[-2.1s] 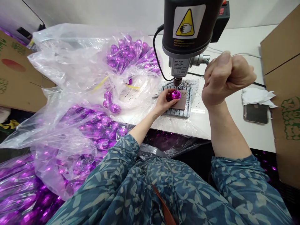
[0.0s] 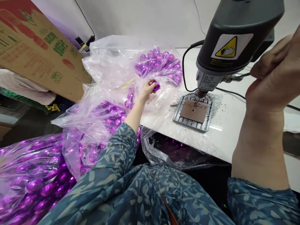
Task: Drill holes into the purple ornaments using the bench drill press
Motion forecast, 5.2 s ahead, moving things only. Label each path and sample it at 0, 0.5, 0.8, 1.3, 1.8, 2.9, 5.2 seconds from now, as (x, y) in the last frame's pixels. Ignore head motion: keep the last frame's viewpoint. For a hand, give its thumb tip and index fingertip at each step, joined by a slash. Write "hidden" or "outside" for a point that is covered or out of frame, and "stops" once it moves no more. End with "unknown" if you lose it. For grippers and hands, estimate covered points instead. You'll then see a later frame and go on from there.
purple ball ornament: (156, 87) (181, 109) (186, 105) (193, 106) (195, 108) (196, 107) hidden
drill press feed lever: (244, 76) (246, 77) (248, 78) (249, 79) (248, 79) (239, 83) (241, 78)
clear plastic ornament bag with yellow tie: (130, 71) (130, 71) (130, 71) (130, 71) (130, 71) (130, 71) (135, 58)
left hand: (158, 84)/(157, 84) (179, 107)/(178, 101) (188, 106)/(184, 99) (194, 111)/(190, 100) (198, 112)/(195, 102) (199, 112)/(194, 104) (117, 38)/(111, 36)
right hand: outside/(283, 66) outside/(289, 56) outside/(284, 56) outside/(286, 55) outside/(285, 58) (252, 88)/(240, 104) outside/(267, 69)

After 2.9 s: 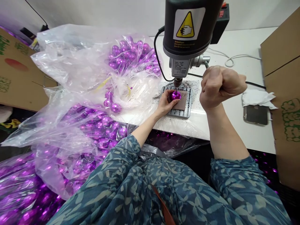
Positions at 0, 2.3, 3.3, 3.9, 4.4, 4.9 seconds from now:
purple ball ornament: hidden hidden (151, 82) (151, 94) (167, 95) (174, 95)
drill press feed lever: (207, 64) (205, 57) (208, 57) (206, 58) (208, 59) (209, 59)
clear plastic ornament bag with yellow tie: (99, 65) (98, 47) (103, 63) stops
left hand: (181, 99)/(175, 92) (67, 22)/(57, 18) (155, 82)/(151, 81) (152, 89)/(154, 92) (166, 92)/(166, 90) (175, 96)/(172, 90)
right hand: (216, 67)/(211, 85) outside/(227, 46) outside/(227, 49) outside/(233, 48) outside/(234, 48) (265, 0)/(236, 44)

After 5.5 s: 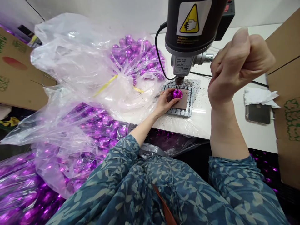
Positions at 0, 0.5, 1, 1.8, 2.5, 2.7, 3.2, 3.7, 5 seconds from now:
purple ball ornament: hidden hidden hidden hidden hidden (146, 82) (167, 94) (173, 93) (177, 94)
left hand: (179, 99)/(175, 91) (179, 99)/(175, 91) (180, 99)/(175, 90) (161, 93)/(160, 93) unknown
right hand: (243, 32)/(227, 69) (221, 66)/(217, 84) (224, 55)/(217, 79) outside/(243, 29) outside/(244, 34) outside/(245, 33) unknown

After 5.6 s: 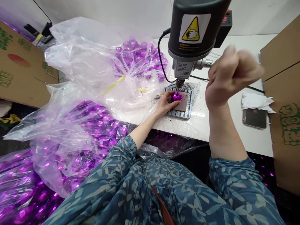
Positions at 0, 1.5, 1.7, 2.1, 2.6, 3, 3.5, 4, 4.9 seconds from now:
purple ball ornament: hidden hidden (151, 85) (169, 97) (177, 97) (178, 97) (178, 97) (178, 97) hidden
drill press feed lever: (210, 64) (213, 59) (213, 60) (213, 61) (214, 62) (212, 63) (208, 68) (209, 66) (211, 60)
right hand: (230, 50)/(219, 79) outside/(233, 52) outside/(234, 51) outside/(238, 48) outside/(233, 48) (237, 45)/(223, 77) (216, 75)/(213, 87) (223, 59)/(215, 83) outside/(235, 45)

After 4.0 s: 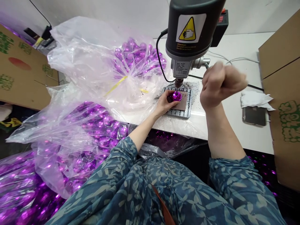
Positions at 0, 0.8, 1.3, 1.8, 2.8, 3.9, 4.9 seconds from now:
purple ball ornament: hidden hidden hidden (150, 84) (167, 97) (176, 96) (176, 97)
drill press feed lever: (206, 65) (208, 59) (209, 57) (209, 59) (212, 61) (212, 62) (208, 65)
left hand: (180, 102)/(175, 93) (154, 89)/(153, 89) unknown
right hand: (220, 58)/(213, 82) outside/(231, 44) (261, 0)/(238, 57) outside/(233, 57) (272, 4)/(226, 55) (280, 8)/(229, 56) (224, 60)/(216, 83)

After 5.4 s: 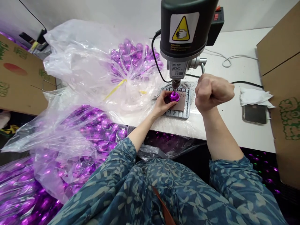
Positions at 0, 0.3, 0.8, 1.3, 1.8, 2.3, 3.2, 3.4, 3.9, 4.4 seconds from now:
purple ball ornament: (175, 96) (173, 100) (168, 141) hidden hidden hidden hidden hidden hidden hidden
purple ball ornament: hidden hidden hidden hidden (144, 78) (163, 95) (174, 96) stops
drill press feed lever: (203, 67) (206, 59) (206, 57) (205, 55) (206, 56) (206, 58) (207, 60) (206, 60) (204, 61) (204, 64)
left hand: (178, 102)/(172, 92) (177, 104)/(170, 97) (172, 137)/(170, 131) (148, 79)/(152, 72) (146, 82)/(149, 78) (163, 92)/(163, 89) (177, 101)/(171, 91) (178, 103)/(173, 92) (179, 100)/(173, 92) (179, 100)/(173, 93)
right hand: (207, 76)/(205, 88) outside/(237, 31) outside/(239, 35) outside/(226, 41) outside/(223, 44) outside/(228, 42) outside/(227, 50) (259, 8)/(221, 62) (249, 21)/(220, 67) (217, 62)/(212, 84)

